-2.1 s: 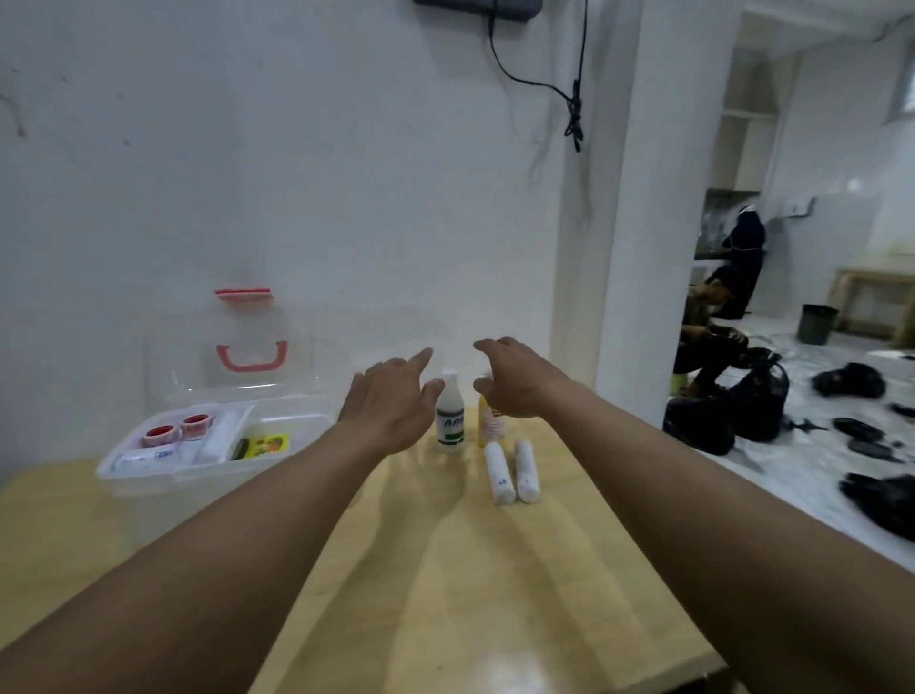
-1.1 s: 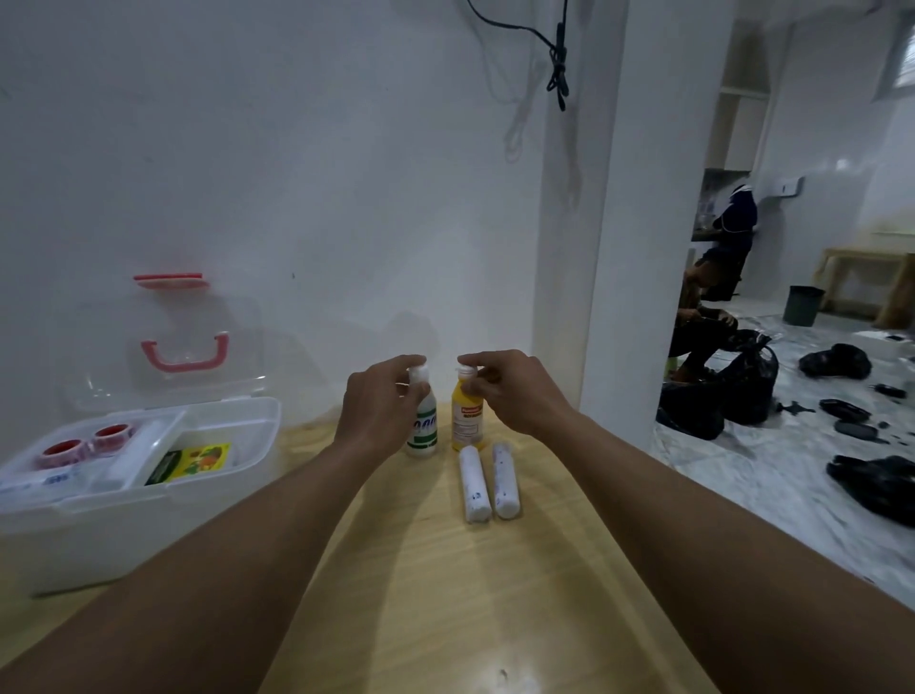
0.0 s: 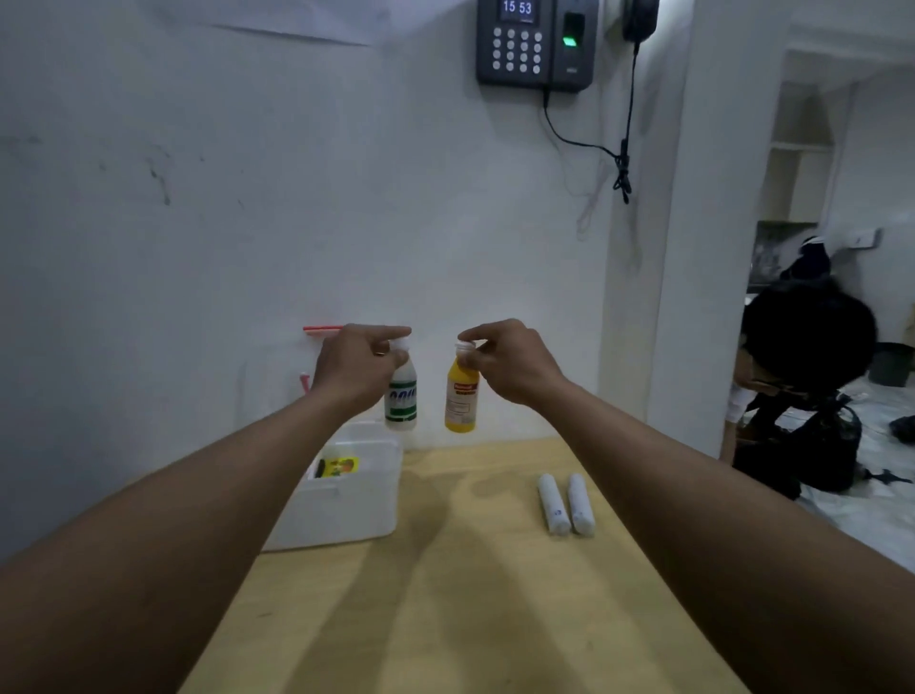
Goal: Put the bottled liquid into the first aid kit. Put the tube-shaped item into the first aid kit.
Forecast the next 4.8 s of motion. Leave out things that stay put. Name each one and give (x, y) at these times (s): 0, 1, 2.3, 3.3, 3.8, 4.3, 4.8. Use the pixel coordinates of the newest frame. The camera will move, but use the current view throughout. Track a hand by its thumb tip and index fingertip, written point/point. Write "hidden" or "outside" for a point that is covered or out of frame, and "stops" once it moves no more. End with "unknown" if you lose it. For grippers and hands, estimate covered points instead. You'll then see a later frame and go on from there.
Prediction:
white bottle with green label: (402, 389) (369, 442) stops
yellow bottle with white cap: (462, 391) (399, 396) (379, 414) (376, 455) stops
left hand: (404, 350)/(408, 328) (372, 414)/(375, 391) (344, 427)/(352, 397) (375, 382)/(375, 365) (503, 415)/(498, 400) (550, 480)/(553, 467) (556, 484)/(548, 479)
right hand: (461, 349)/(460, 336) (397, 355)/(399, 341) (377, 375)/(378, 360) (416, 409)/(407, 394) (538, 436)/(539, 415) (575, 479)/(574, 469) (574, 484)/(566, 474)

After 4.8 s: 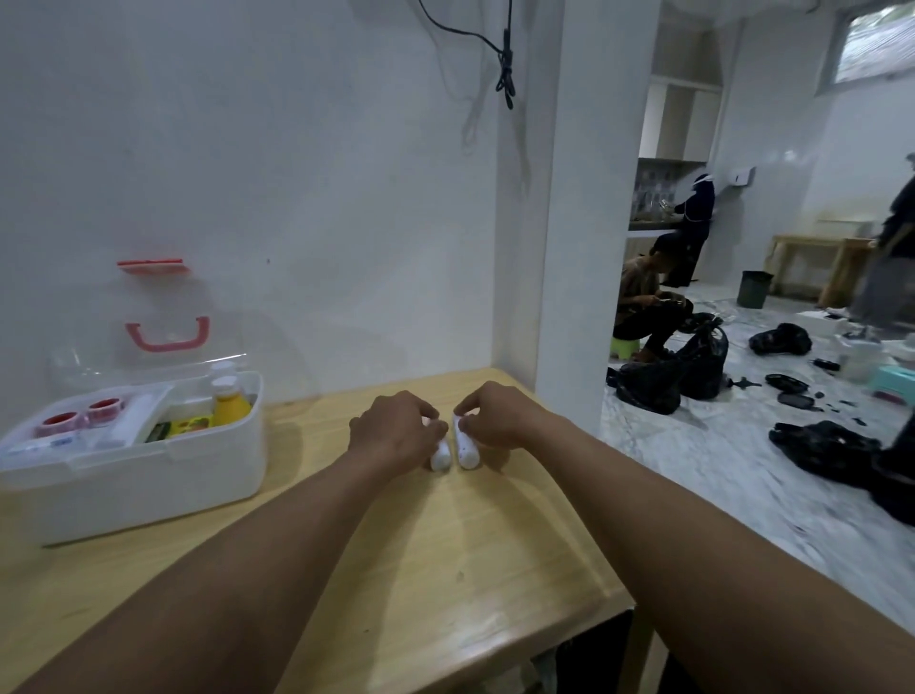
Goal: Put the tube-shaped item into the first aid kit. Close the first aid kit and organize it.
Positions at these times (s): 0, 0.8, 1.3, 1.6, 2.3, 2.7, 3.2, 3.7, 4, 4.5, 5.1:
white bandage roll: (439, 451) (359, 380) (225, 337) (182, 356) (184, 396) (189, 408) (212, 415) (208, 415) stops
white bandage roll: (466, 444) (422, 387) (299, 339) (236, 339) (231, 400) (236, 413) stops
left hand: (442, 419)/(437, 414) (356, 347)/(363, 326) (216, 326)/(218, 281) (167, 340)/(168, 298) (164, 395)/(164, 351) (176, 413)/(175, 370) (193, 424)/(207, 399) (145, 407)/(196, 393) (132, 348)/(165, 335) (101, 284)/(73, 235) (52, 264)/(59, 257)
right hand: (462, 416)/(456, 408) (416, 369)/(407, 340) (298, 320)/(287, 279) (233, 321)/(221, 282) (224, 379)/(219, 368) (238, 397)/(234, 412) (247, 395)/(235, 409) (248, 386)/(228, 396) (227, 342)/(230, 327) (169, 274)/(202, 242) (188, 277)/(210, 271)

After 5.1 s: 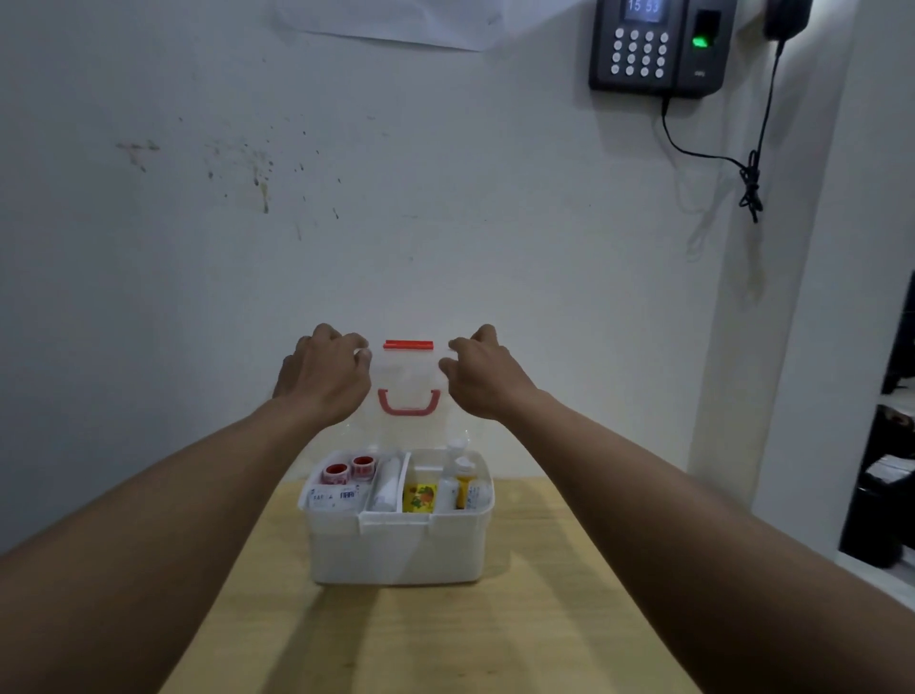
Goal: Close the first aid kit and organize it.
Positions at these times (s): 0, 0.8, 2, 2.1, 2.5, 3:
first aid kit with clear lid and red latch: (399, 512) (396, 515) (395, 514) (396, 514) (394, 512) (446, 501)
left hand: (363, 347)/(360, 339) (327, 451)/(337, 451) (368, 533)/(332, 461) (370, 531)/(334, 463) (363, 545)/(318, 442) (409, 529)/(379, 441)
right hand: (449, 365)/(458, 359) (456, 475)/(459, 443) (416, 531)/(455, 460) (415, 529)/(454, 462) (437, 544)/(464, 456) (504, 526)/(519, 449)

